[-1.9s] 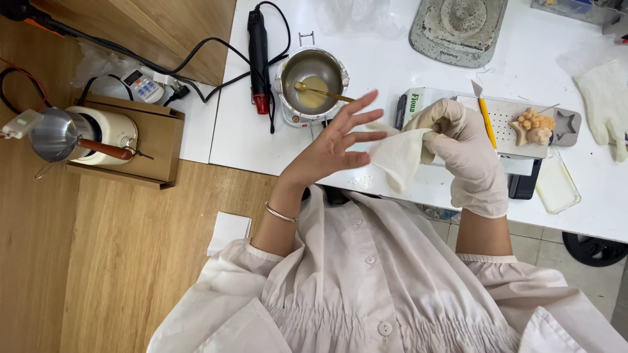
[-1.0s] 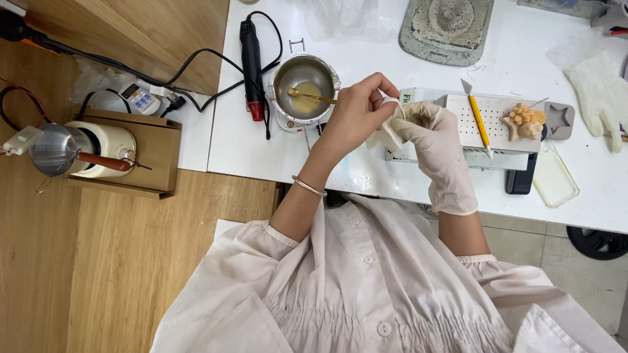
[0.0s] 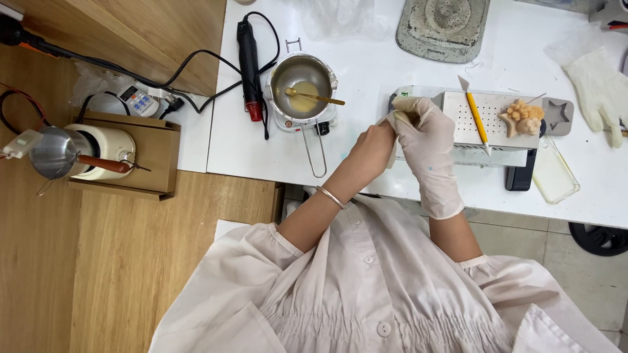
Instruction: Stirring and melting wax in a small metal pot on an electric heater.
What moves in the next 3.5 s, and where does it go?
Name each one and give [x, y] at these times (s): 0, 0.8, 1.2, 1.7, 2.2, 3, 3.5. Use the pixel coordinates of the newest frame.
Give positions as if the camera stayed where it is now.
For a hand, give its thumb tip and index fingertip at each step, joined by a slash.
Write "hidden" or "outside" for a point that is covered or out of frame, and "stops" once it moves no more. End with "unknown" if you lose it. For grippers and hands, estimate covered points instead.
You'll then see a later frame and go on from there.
white latex glove: [395, 127] [388, 111] [369, 109] [399, 135] [385, 111] stops
left hand: [384, 143]/[385, 138] [383, 104]/[392, 99] [379, 110]/[376, 98] [408, 130]/[412, 135] [400, 109]/[403, 96] [397, 90]/[398, 90] [394, 87]/[395, 100]
right hand: [398, 112]/[399, 105] [389, 126]/[395, 111] [388, 127]/[397, 128] [389, 146]/[396, 157] [371, 152]/[380, 160] [358, 160]/[368, 169] [363, 157]/[373, 163]

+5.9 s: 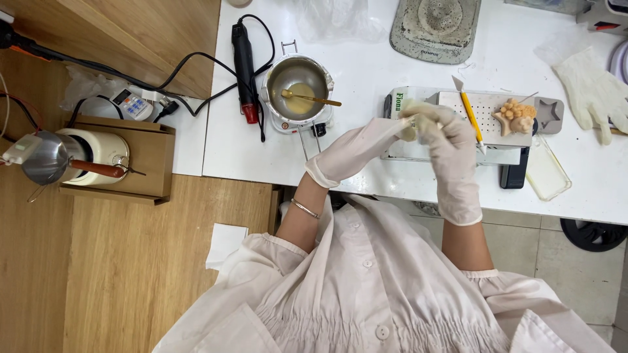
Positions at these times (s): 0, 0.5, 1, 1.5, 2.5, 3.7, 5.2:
white latex glove: [358, 147] [367, 145] [358, 134] [370, 122] [387, 96] [337, 122] [359, 106]
left hand: [387, 136]/[400, 131] [390, 128]/[397, 133] [362, 106]/[366, 94] [377, 114]/[374, 116] [420, 84]/[433, 72] [392, 119]/[373, 71] [382, 101]/[400, 77]
right hand: [413, 122]/[408, 111] [408, 83]/[397, 82] [401, 125]/[405, 114] [349, 161]/[352, 149] [414, 129]/[414, 124] [397, 94]/[392, 96] [401, 110]/[400, 109]

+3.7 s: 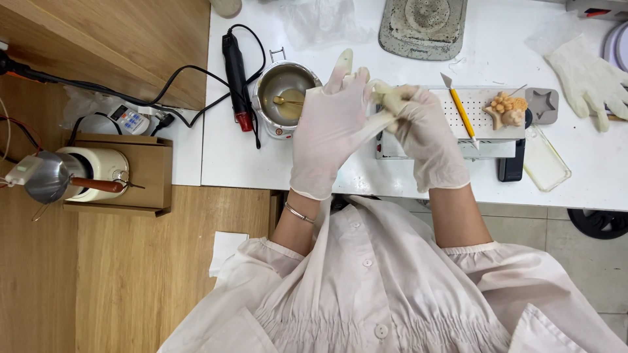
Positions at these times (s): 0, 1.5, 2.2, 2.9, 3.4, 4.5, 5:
white latex glove: [332, 126] [353, 109] [342, 109] [344, 79] [349, 78] [357, 111] [354, 85]
left hand: [384, 121]/[363, 74] [376, 103]/[392, 79] [373, 93]/[379, 78] [366, 59]/[358, 43] [358, 38]/[362, 21] [413, 135]/[407, 96] [357, 56]/[371, 35]
right hand: [390, 96]/[385, 97] [395, 111]/[394, 110] [402, 78]/[402, 79] [343, 138]/[350, 111] [363, 134]/[359, 136] [439, 43]/[442, 42] [350, 135]/[366, 97]

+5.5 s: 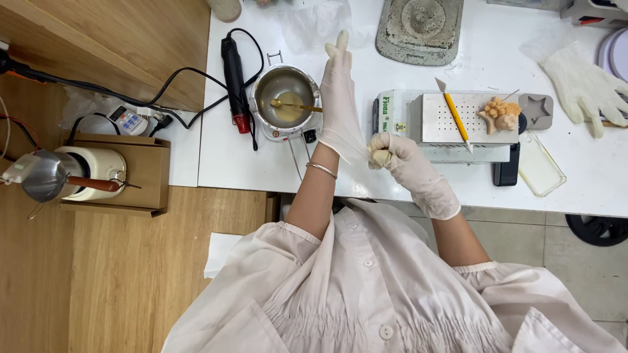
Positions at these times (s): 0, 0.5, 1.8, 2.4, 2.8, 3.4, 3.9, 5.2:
white latex glove: [341, 103] [357, 101] [344, 88] [335, 90] [362, 105] [354, 109] [359, 105] [370, 107]
left hand: [341, 58]/[359, 36] [395, 97]/[393, 38] [382, 58]/[387, 45] [338, 45]/[350, 22] [383, 79]/[411, 62] [352, 55]/[405, 48] [347, 52]/[410, 38] [372, 124]/[372, 111]
right hand: [372, 149]/[372, 153] [412, 72]/[402, 79] [349, 145]/[364, 107] [336, 171]/[342, 170] [411, 62]/[414, 50] [415, 46]/[414, 40] [424, 71]/[412, 71] [425, 39]/[435, 19]

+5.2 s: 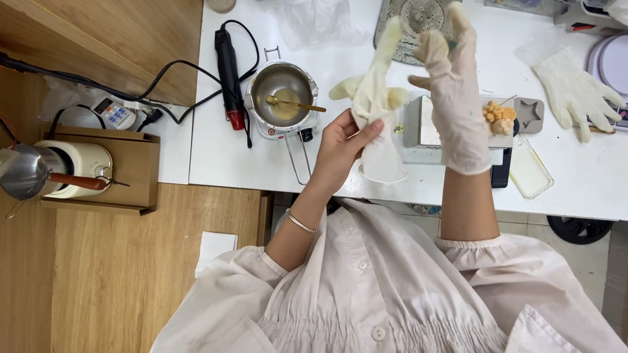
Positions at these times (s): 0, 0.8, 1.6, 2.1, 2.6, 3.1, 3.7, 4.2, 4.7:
white latex glove: [376, 108] [378, 134] [368, 152] [353, 125] [375, 115] [376, 176] [309, 191] [216, 187] [204, 173]
left hand: [377, 125]/[377, 112] [369, 148]/[345, 140] [379, 158]/[382, 159] [383, 139]/[378, 131] [371, 99]/[382, 86] [385, 193]/[382, 164] [333, 186]/[317, 158] [241, 178]/[239, 180] [218, 174]/[202, 151]
right hand: [437, 41]/[446, 22] [393, 116]/[391, 107] [380, 153]/[383, 137] [373, 152]/[378, 140] [389, 172]/[391, 159] [383, 120]/[377, 131] [341, 137]/[334, 125] [222, 245]/[201, 224] [217, 217]/[230, 207]

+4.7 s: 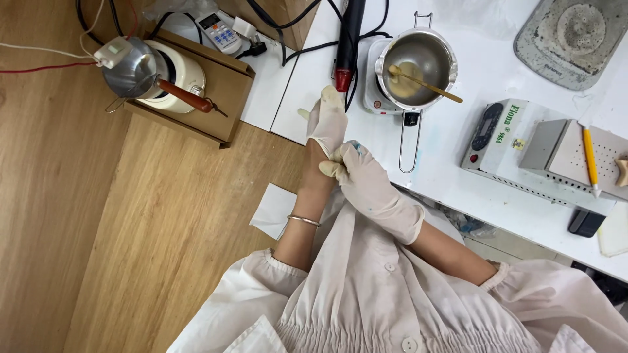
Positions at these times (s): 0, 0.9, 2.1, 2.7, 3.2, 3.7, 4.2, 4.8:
white latex glove: [327, 120] [332, 135] [348, 147] [343, 143] [359, 146] [358, 144] [363, 149] [332, 139]
left hand: [342, 126]/[332, 96] [343, 167]/[341, 165] [356, 156]/[364, 141] [362, 144]/[350, 117] [353, 173]/[363, 163] [356, 179]/[362, 160] [358, 169]/[360, 176] [327, 114]/[367, 104]
right hand: [324, 170]/[339, 163] [343, 158]/[352, 155] [339, 172]/[341, 163] [335, 180]/[345, 175] [348, 182]/[350, 177] [353, 188]/[365, 190] [376, 180]/[380, 183] [353, 165]/[358, 146]

